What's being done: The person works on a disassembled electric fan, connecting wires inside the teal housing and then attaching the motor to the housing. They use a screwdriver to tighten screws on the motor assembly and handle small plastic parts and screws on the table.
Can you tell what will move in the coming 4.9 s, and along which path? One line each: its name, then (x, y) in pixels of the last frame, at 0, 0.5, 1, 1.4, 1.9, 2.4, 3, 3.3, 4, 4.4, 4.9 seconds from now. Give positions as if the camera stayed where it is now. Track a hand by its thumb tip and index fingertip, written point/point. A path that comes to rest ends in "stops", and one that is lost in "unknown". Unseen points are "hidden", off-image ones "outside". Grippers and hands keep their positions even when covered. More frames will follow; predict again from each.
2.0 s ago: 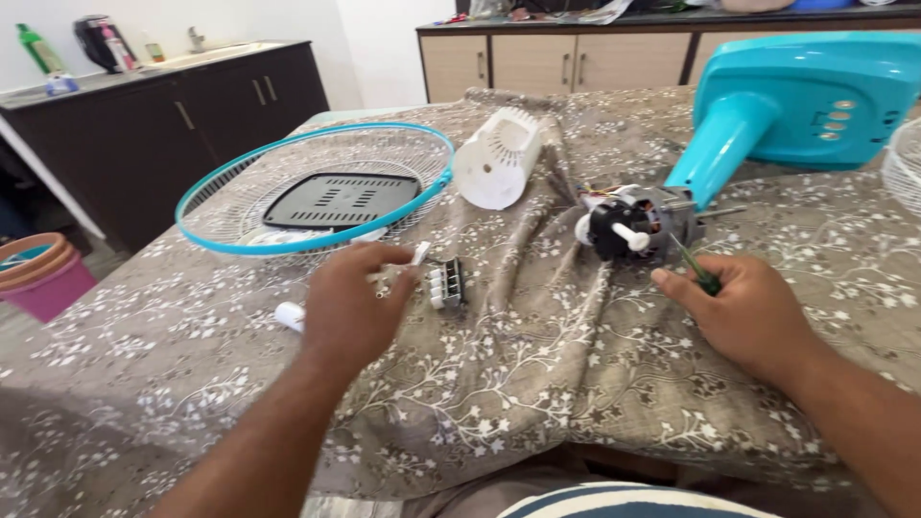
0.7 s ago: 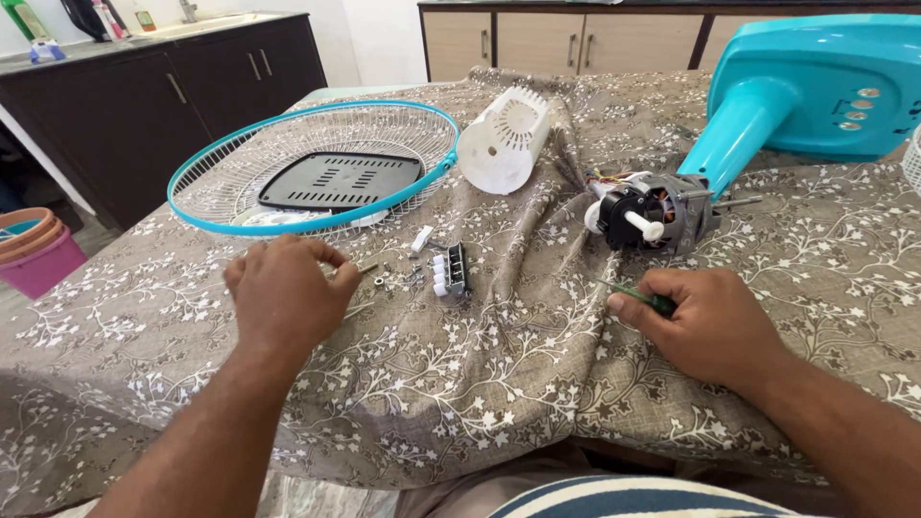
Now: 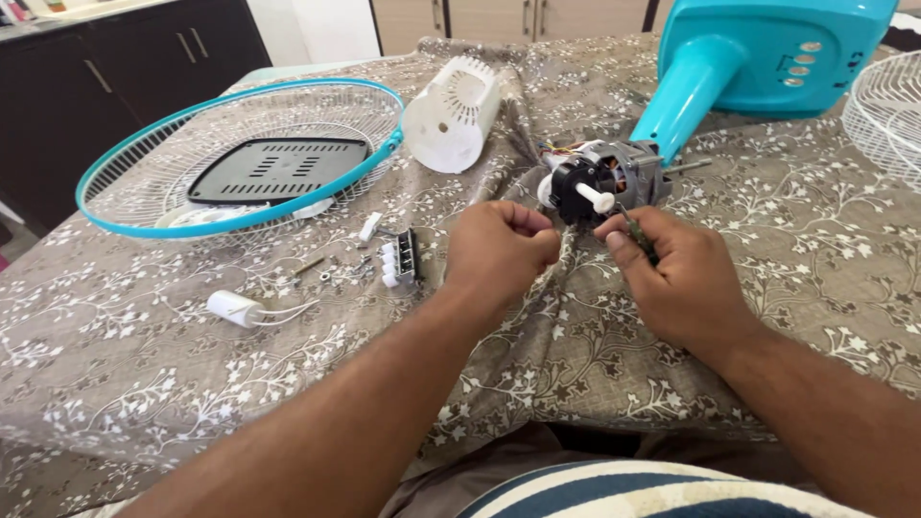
green-handled screwdriver: (638, 236) (642, 221) (643, 217) (640, 203) (595, 232) (600, 229) (605, 226) (615, 223) (602, 212) stops
left hand: (555, 242)/(549, 239) (573, 228)/(541, 201) (573, 220)/(529, 183) (575, 226)/(542, 169) (569, 224)/(539, 167) (565, 223)/(538, 171) (559, 219)/(534, 187) (571, 224)/(549, 215) (574, 233)/(562, 233) (578, 238)/(566, 234) (580, 240)/(570, 232)
right hand: (612, 241)/(607, 233) (618, 233)/(608, 233) (619, 232)/(609, 232) (639, 232)/(639, 212) (603, 253)/(598, 236) (608, 247)/(605, 235) (624, 232)/(605, 233) (630, 225)/(613, 234) (577, 237)/(612, 248) (582, 229)/(605, 237) (593, 227)/(608, 235)

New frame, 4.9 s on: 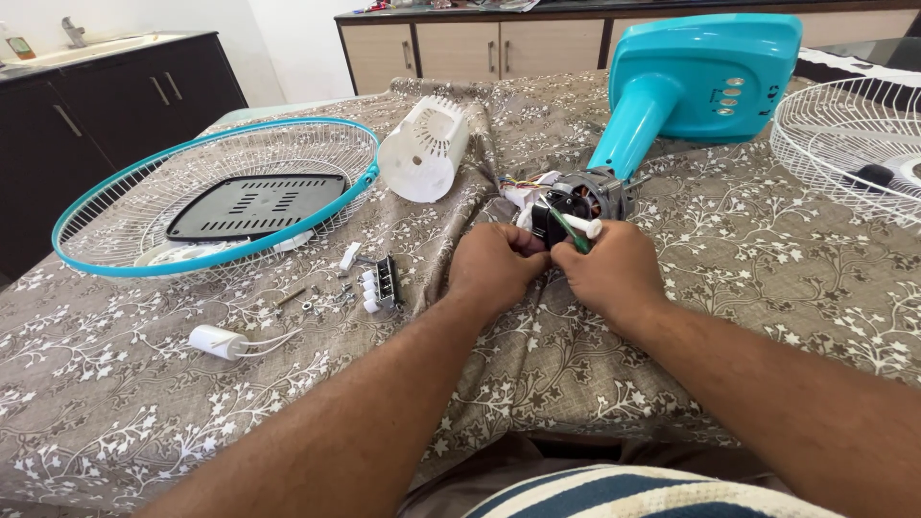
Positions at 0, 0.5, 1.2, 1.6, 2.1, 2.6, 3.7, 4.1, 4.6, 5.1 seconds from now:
green-handled screwdriver: (567, 230) (559, 236) (530, 290) (449, 334) (412, 309) (426, 275) (432, 269) (444, 257) (521, 292) (598, 278)
switch block with white push buttons: (378, 285) (378, 285) (378, 285) (378, 285) (368, 294) (399, 262) (398, 256) (401, 256) (418, 248) (418, 248)
white cylindrical capacitor with wires: (217, 341) (217, 341) (217, 341) (217, 341) (217, 341) (214, 356) hidden hidden (240, 313) (240, 313)
left hand: (548, 262)/(538, 256) (545, 262)/(534, 252) (380, 290)/(377, 281) (301, 324)/(295, 312) (238, 339)/(201, 311) (265, 357)/(206, 318) (307, 320)/(298, 318) (306, 302)/(301, 294) (468, 269)/(466, 262) (534, 256)/(532, 252)
right hand: (558, 250)/(573, 257) (555, 258)/(569, 263) (516, 304)/(537, 290) (432, 357)/(427, 317) (392, 328)/(388, 290) (412, 288)/(427, 271) (421, 288)/(440, 262) (426, 283)/(448, 274) (504, 319)/(520, 289) (585, 301)/(609, 296)

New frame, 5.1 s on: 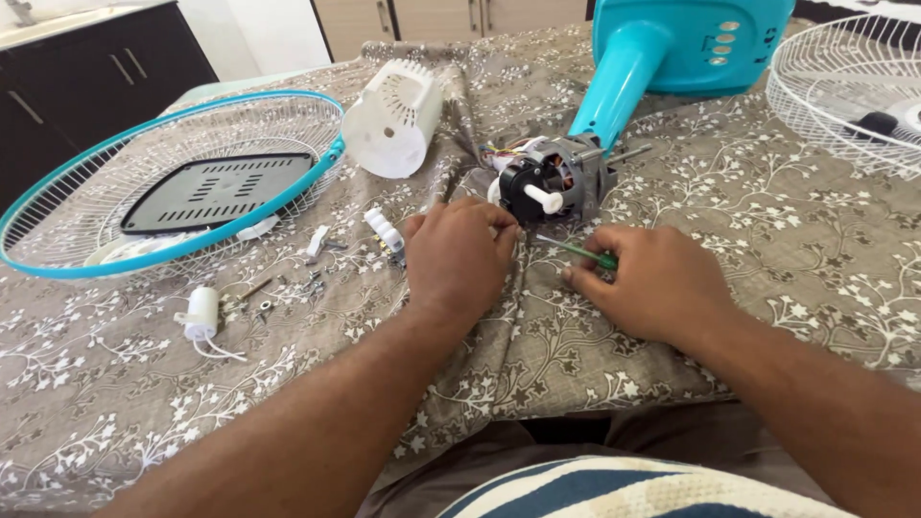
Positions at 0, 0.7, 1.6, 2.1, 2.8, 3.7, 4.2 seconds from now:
green-handled screwdriver: (586, 253) (588, 255) (570, 243) (572, 242) (576, 245) (550, 210) (553, 209)
left hand: (517, 233)/(515, 228) (520, 225)/(504, 224) (528, 230)/(497, 214) (527, 232)/(510, 232) (533, 237)/(515, 237) (531, 242)/(521, 232) (528, 241)/(520, 229)
right hand: (573, 279)/(598, 271) (571, 281)/(596, 272) (563, 251)/(575, 235) (563, 254)/(578, 239) (570, 254)/(581, 243) (536, 229)/(557, 234) (545, 226)/(561, 231)

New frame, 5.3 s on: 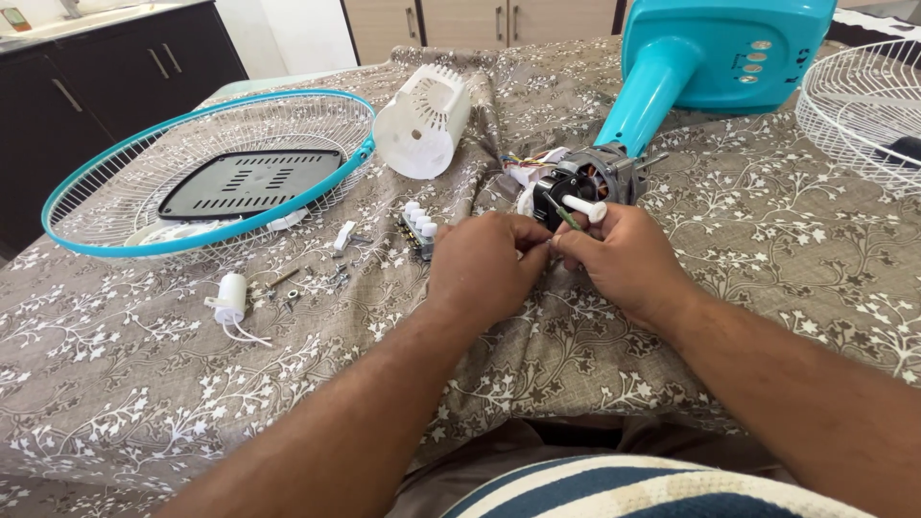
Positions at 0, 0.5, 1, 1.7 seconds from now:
green-handled screwdriver: (566, 216) (557, 231) (530, 267) (449, 272)
left hand: (546, 252)/(545, 244) (364, 230)/(365, 221) (306, 286)/(307, 276) (323, 291)/(315, 285)
right hand: (558, 238)/(557, 235) (539, 249)/(560, 257) (503, 286)/(531, 274) (477, 305)/(461, 290)

